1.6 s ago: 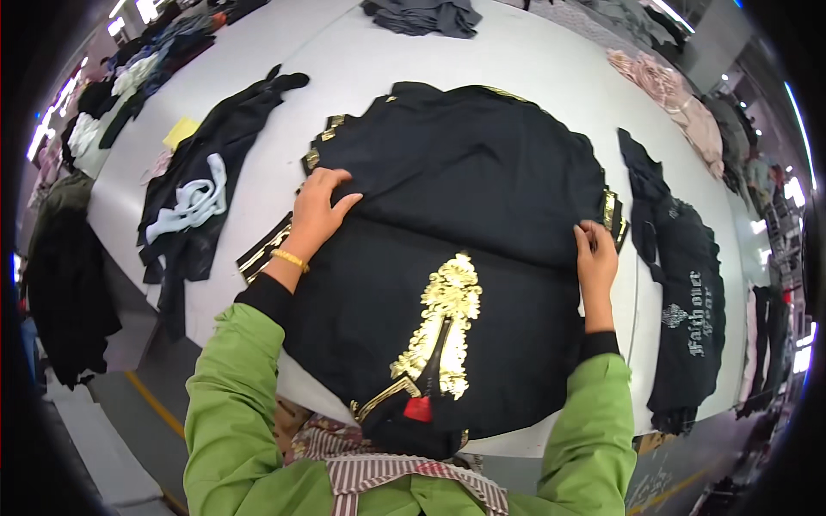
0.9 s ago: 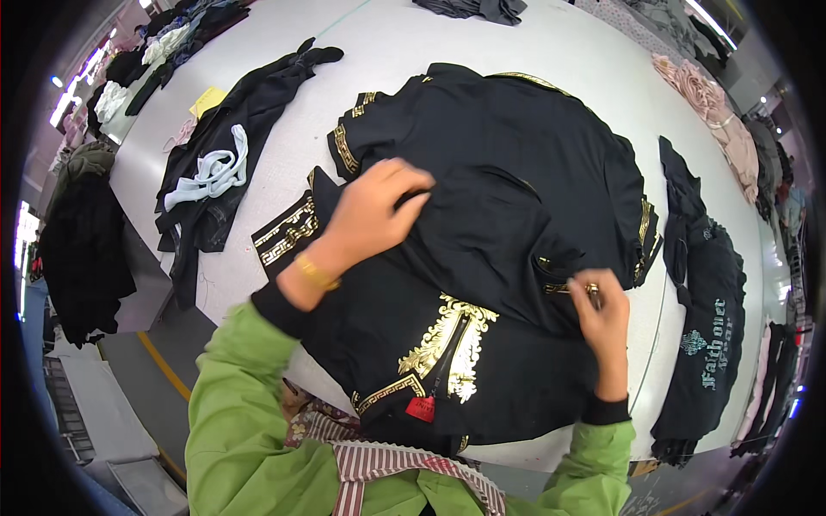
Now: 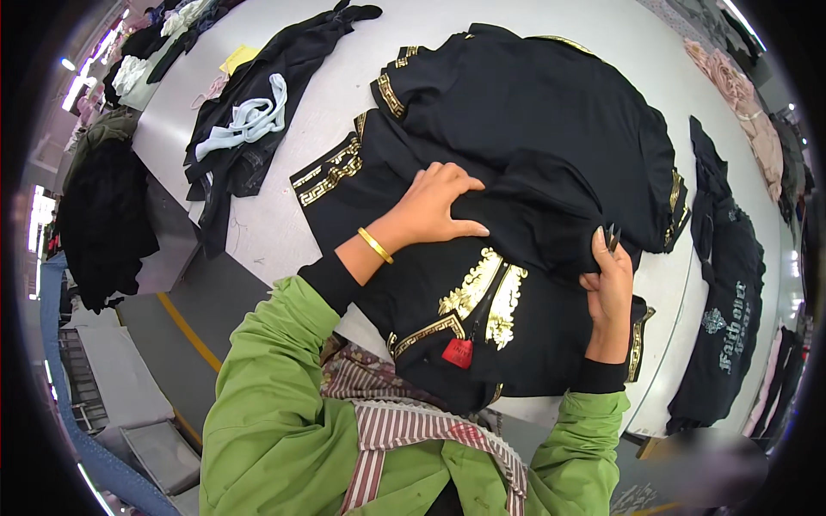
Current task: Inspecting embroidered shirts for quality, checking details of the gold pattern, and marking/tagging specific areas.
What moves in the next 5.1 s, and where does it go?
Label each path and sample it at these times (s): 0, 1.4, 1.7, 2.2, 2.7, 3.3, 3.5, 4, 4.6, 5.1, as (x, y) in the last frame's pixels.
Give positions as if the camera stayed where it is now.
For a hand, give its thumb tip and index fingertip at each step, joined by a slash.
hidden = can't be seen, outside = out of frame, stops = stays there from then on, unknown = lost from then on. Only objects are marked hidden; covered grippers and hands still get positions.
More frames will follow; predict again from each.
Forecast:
black polo shirt with gold pattern: (536, 219) (483, 284) (487, 274) (491, 257) (493, 254) (501, 260) (502, 256) (497, 260) (496, 259) (503, 241)
metal thread snips: (610, 239) (524, 371) (508, 360) (543, 345) (547, 324) (539, 330) (543, 336) (566, 338) (535, 337) (533, 290)
left hand: (478, 202)/(474, 197) (428, 351)/(435, 340) (434, 331)/(438, 312) (418, 264)/(439, 269) (412, 261)/(432, 263) (438, 310)/(435, 298) (434, 343)/(443, 337) (437, 357)/(449, 356) (458, 339)/(471, 332) (472, 270)/(480, 266)
right hand: (596, 233)/(593, 248) (510, 368)/(510, 355) (495, 352)/(492, 344) (538, 330)/(532, 332) (540, 310)/(526, 299) (542, 312)/(531, 311) (544, 313)/(532, 316) (536, 323)/(535, 324) (512, 333)/(524, 319) (514, 288)/(519, 283)

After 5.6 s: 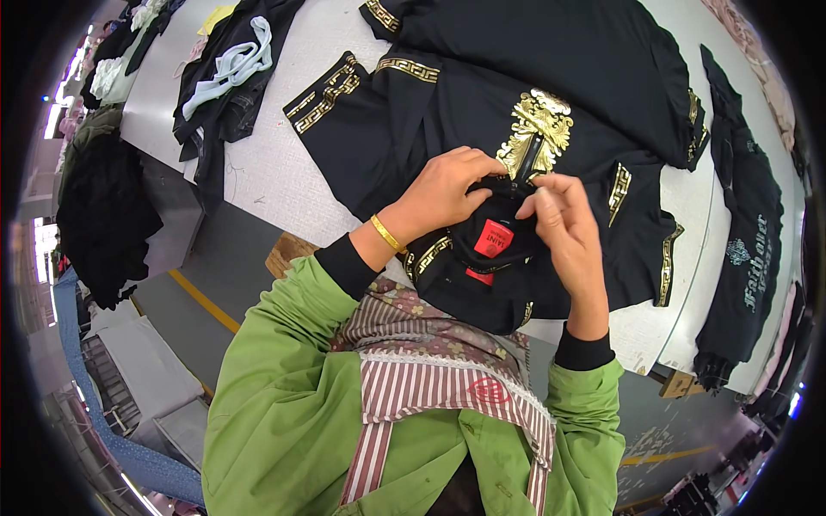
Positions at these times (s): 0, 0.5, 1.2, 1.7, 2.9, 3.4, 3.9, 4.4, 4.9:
metal thread snips: (549, 217) (538, 235) (514, 206) (571, 203) (531, 216) (543, 229) (540, 242) (598, 245) (573, 253)
left hand: (480, 191)/(497, 176) (486, 199)/(495, 188) (476, 188)/(477, 188) (451, 171)/(450, 169) (473, 233)/(479, 232) (492, 229)/(497, 225) (485, 222)/(487, 225) (398, 282)/(356, 292) (452, 237)/(431, 223)
right hand: (533, 203)/(541, 183) (522, 237)/(527, 222) (515, 216)/(523, 203) (549, 199)/(558, 191) (532, 217)/(535, 208) (531, 236)/(541, 224) (528, 243)/(537, 233) (574, 245)/(576, 241) (531, 254)/(542, 238)

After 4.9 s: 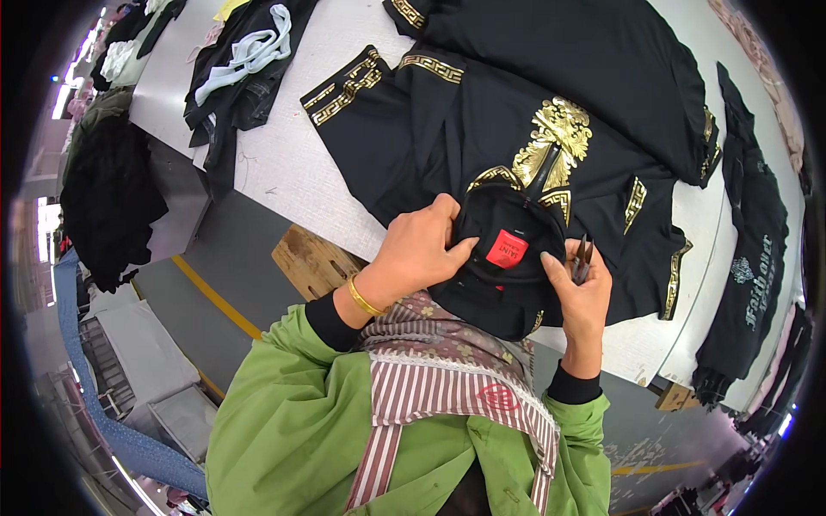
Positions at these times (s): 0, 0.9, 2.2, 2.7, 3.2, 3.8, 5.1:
black polo shirt with gold pattern: (536, 155) (533, 150) (536, 159) (529, 155) (535, 158) (537, 178) (527, 179)
metal thread snips: (582, 259) (584, 277) (569, 280) (571, 282) (582, 297) (587, 298) (577, 273)
left hand: (462, 238)/(442, 223) (436, 212)/(443, 199) (427, 231)/(446, 203) (432, 235)/(449, 209) (446, 254)/(451, 239) (457, 272)/(465, 263) (460, 210)/(467, 209)
right hand: (541, 258)/(552, 244) (574, 264)/(569, 257) (564, 276)/(568, 266) (566, 275)/(573, 278) (566, 291)/(571, 293) (563, 291)/(572, 284) (563, 276)/(554, 260)

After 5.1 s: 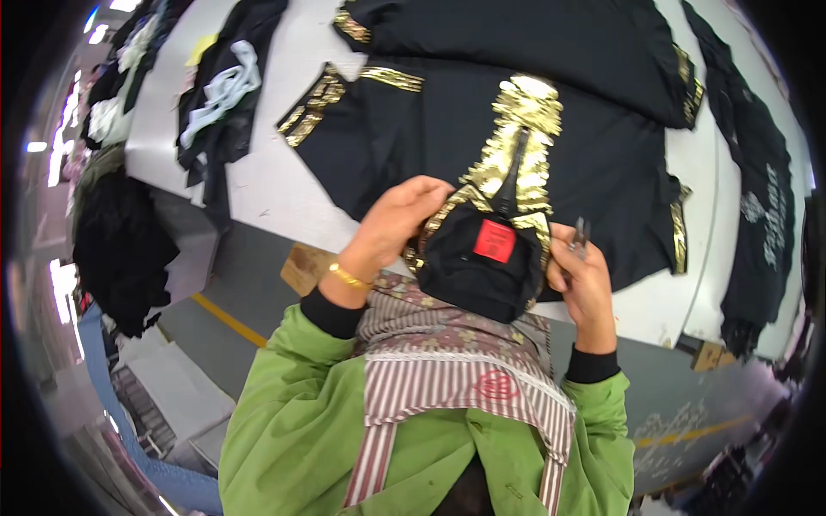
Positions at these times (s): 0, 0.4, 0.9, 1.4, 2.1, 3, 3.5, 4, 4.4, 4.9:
black polo shirt with gold pattern: (510, 155) (514, 162) (515, 143) (519, 152) (521, 154) (530, 165) (519, 163) (519, 169) (540, 162) (504, 158)
metal thread snips: (578, 241) (578, 276) (585, 261) (529, 244) hidden (535, 108) (501, 82) (494, 77) (436, 105) (480, 135)
left hand: (445, 197)/(453, 195) (422, 248)/(428, 233) (401, 202)/(418, 193) (430, 221)/(449, 209) (362, 106)/(362, 104) (460, 106)/(451, 104) (405, 104)/(404, 92) (413, 105)/(423, 100) (406, 103)/(419, 100) (259, 112)/(256, 103)
right hand: (564, 247)/(552, 232) (552, 282)/(543, 268) (581, 244)/(574, 240) (512, 239)/(508, 221) (479, 238)/(486, 251) (511, 114)/(510, 114) (466, 93)/(467, 88) (467, 86)/(465, 79) (436, 103)/(438, 88) (456, 141)/(456, 127)

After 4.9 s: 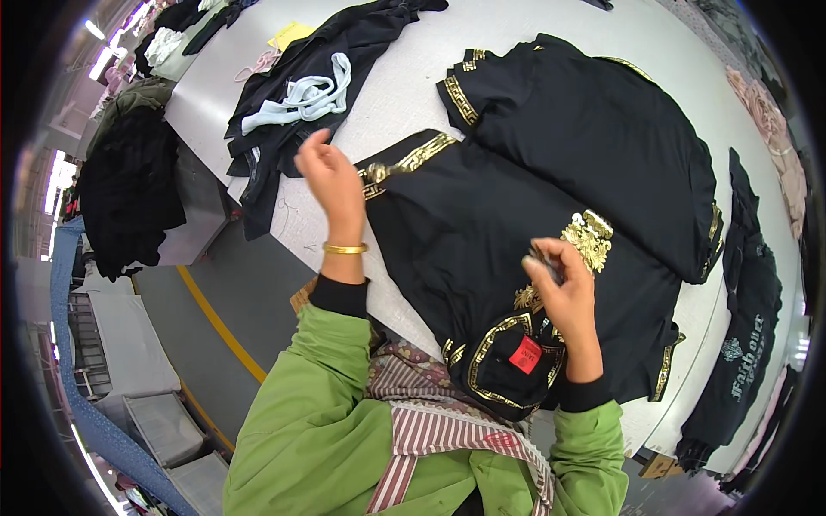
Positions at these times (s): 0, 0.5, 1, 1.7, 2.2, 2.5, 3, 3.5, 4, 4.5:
black polo shirt with gold pattern: (542, 264) (542, 264) (537, 272) (539, 282) (548, 285) (542, 285) (544, 291) stops
metal thread snips: (546, 262) (611, 314) (650, 349) (684, 333) (674, 319) (626, 306) (663, 312) (679, 310) (645, 328) (634, 332)
left hand: (348, 148)/(348, 137) (470, 218)/(480, 203) (535, 331)/(551, 322) (522, 380)/(548, 375) (548, 310)/(554, 308) (587, 268)/(588, 259) (615, 286)/(621, 284) (620, 280)/(621, 284) (615, 280)/(615, 283) (623, 295)/(627, 294)
right hand: (524, 260)/(528, 247) (603, 360)/(599, 355) (649, 344)/(653, 344) (674, 324)/(677, 329) (651, 306)/(649, 308) (618, 291)/(619, 295) (646, 307)/(637, 308) (664, 300)/(661, 298) (634, 312)/(635, 312) (620, 318)/(621, 323)

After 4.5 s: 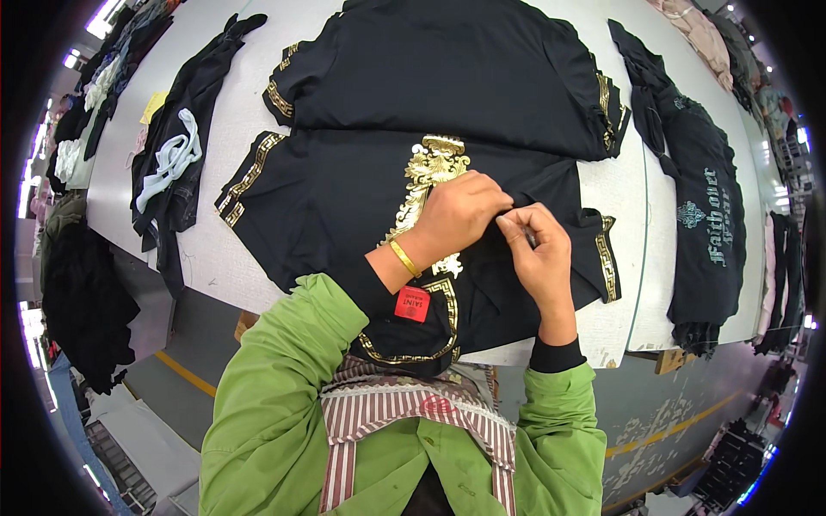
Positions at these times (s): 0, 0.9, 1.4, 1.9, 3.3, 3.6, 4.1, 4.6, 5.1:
black polo shirt with gold pattern: (426, 232) (425, 229) (429, 232) (426, 230) (422, 221) (413, 220) (354, 177) stops
black polo shirt with gold pattern: (445, 68) (445, 68) (445, 68) (445, 68) (445, 68) (445, 68) (430, 70) (416, 140) (434, 158)
metal thread snips: (529, 236) (582, 225) (536, 253) (518, 261) hidden hidden (586, 136) (552, 121) (535, 135)
left hand: (498, 202)/(502, 200) (195, 173)/(199, 161) (496, 190)/(504, 186) (492, 200)/(502, 183) (491, 263)/(499, 241) (440, 197)/(442, 202) (282, 120)/(279, 122) (374, 81)/(370, 62) (391, 119)/(390, 112)
right hand: (505, 228)/(509, 232) (559, 212)/(564, 206) (529, 239)/(526, 227) (511, 253)/(510, 244) (618, 288)/(618, 281) (622, 272)/(620, 273) (568, 137)/(578, 142) (525, 119)/(534, 112) (517, 133)/(514, 141)

